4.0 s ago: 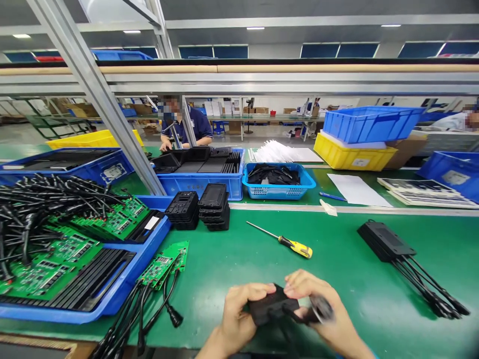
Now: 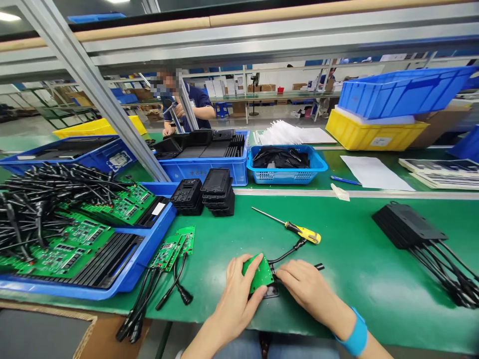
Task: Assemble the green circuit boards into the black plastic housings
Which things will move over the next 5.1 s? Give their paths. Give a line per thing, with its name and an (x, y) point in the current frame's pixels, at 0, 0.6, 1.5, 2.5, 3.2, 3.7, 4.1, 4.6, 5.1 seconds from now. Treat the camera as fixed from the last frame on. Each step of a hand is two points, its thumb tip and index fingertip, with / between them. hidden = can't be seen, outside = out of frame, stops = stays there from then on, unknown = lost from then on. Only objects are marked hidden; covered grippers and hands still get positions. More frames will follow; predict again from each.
green circuit board with cables: (258, 273) (266, 273) (273, 271) (273, 270) (265, 272) (256, 270) (256, 265) (254, 270) (244, 270)
black plastic housing base: (266, 287) (262, 282) (261, 284) (262, 283) (260, 284) (259, 283) (261, 281) (261, 284) (253, 279)
left hand: (259, 285)/(262, 256) (265, 305)/(269, 268) (265, 304)/(271, 270) (267, 295)/(270, 268) (264, 305)/(266, 280) (265, 323)/(267, 282) (265, 316)/(269, 284) (265, 318)/(267, 285) (271, 347)/(267, 279)
right hand: (281, 279)/(276, 280) (279, 281)/(277, 282) (280, 272)/(282, 274) (282, 285)/(275, 283) (279, 281)/(271, 281) (280, 286)/(268, 284) (282, 285)/(269, 284) (280, 284)/(270, 281) (263, 291)/(262, 273)

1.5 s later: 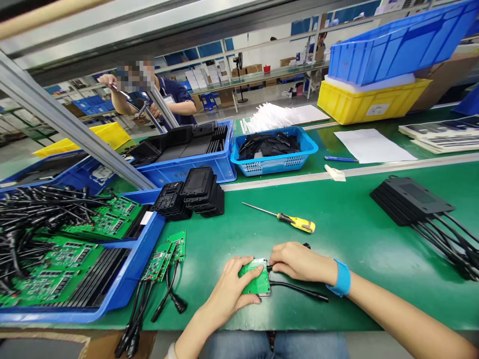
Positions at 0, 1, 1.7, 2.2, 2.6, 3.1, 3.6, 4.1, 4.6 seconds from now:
green circuit board with cables: (255, 277) (255, 276) (253, 279) (251, 278) (253, 276) (252, 278) (244, 275) (245, 274) (249, 271)
black plastic housing base: (257, 280) (258, 279) (256, 281) (254, 281) (255, 278) (255, 281) (246, 277) (248, 275) (251, 272)
left hand: (260, 303)/(263, 268) (261, 293)/(263, 265) (260, 302)/(260, 278) (260, 323)/(261, 280) (260, 315)/(263, 282) (260, 317)/(262, 283) (267, 347)/(260, 277) (258, 304)/(259, 275) (257, 290)/(259, 277)
right hand: (273, 268)/(275, 269) (275, 282)/(269, 280) (272, 279)/(265, 278) (272, 284)/(262, 282) (276, 282)/(263, 281) (274, 281)/(263, 279) (254, 292)/(255, 271) (272, 246)/(269, 237) (256, 231)/(265, 227)

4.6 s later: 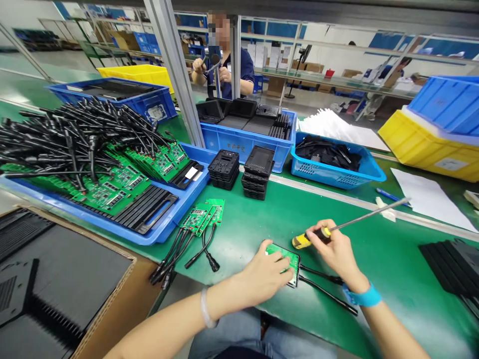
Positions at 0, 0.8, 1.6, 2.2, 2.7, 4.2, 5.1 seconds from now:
green circuit board with cables: (282, 263) (283, 265) (273, 263) (274, 258) (283, 265) (309, 267) hidden
black plastic housing base: (282, 265) (283, 268) (273, 265) (273, 260) (283, 268) (307, 270) (319, 296)
black plastic housing cover: (260, 161) (260, 161) (260, 161) (260, 161) (260, 161) (255, 200) (305, 286)
yellow-handled screwdriver: (341, 226) (350, 252) (313, 243) (355, 260) (371, 302) (329, 231) (329, 231)
left hand: (288, 284)/(292, 273) (285, 294)/(295, 268) (303, 309)/(293, 268) (309, 328)/(300, 261) (283, 288)/(297, 245) (265, 194)/(259, 187) outside/(304, 243)
right hand: (309, 231)/(315, 231) (299, 242)/(300, 243) (273, 236)/(274, 236) (312, 255)/(312, 253) (313, 283)/(312, 285) (321, 274)/(307, 274) unknown

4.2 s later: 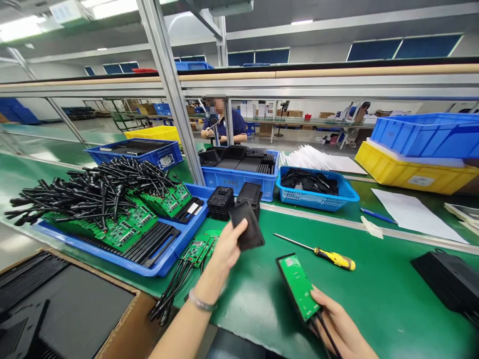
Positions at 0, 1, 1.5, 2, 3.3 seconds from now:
black plastic housing base: (297, 289) (293, 299) (293, 303) (285, 280) (328, 305)
black plastic housing cover: (246, 225) (286, 297) (292, 300) (286, 285) (328, 313)
left hand: (251, 219)/(248, 214) (297, 344)/(284, 258) (287, 332)/(284, 273) (266, 276)/(269, 267) (327, 319)/(337, 323)

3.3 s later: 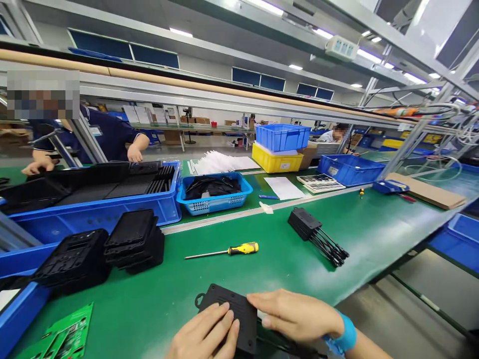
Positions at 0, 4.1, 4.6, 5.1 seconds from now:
black plastic housing base: (228, 317) (325, 206) stops

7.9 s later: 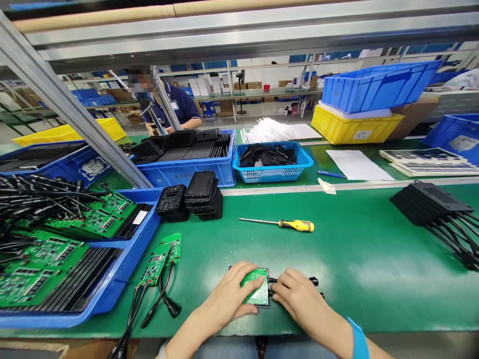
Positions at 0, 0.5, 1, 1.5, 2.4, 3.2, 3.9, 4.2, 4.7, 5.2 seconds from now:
yellow-handled screwdriver: (281, 223) (281, 223) (281, 223) (281, 223) (281, 223) (275, 221) (244, 250) (239, 287) (271, 277) (274, 228)
green circuit board with cables: (254, 286) (254, 287) (254, 284) (253, 282) (250, 284) (243, 282) (239, 283) (243, 279) (241, 287) (248, 288)
black plastic housing base: (256, 288) (255, 289) (255, 286) (254, 284) (251, 286) (244, 284) (239, 287) (243, 283) (241, 291) (249, 291)
left hand: (253, 312)/(262, 281) (255, 310)/(262, 280) (259, 308)/(263, 277) (255, 304)/(261, 281) (261, 314)/(259, 283) (258, 304)/(259, 283) (264, 301)/(262, 282) (265, 302)/(270, 283) (248, 314)/(246, 254) (256, 304)/(257, 267)
right hand: (273, 288)/(274, 292) (278, 293)/(270, 291) (272, 289)/(273, 295) (274, 288)/(265, 287) (259, 303)/(256, 278) (278, 225)/(284, 227) (218, 266)/(219, 268) (214, 300)/(212, 307) (245, 296)/(239, 299) (272, 241)/(271, 240)

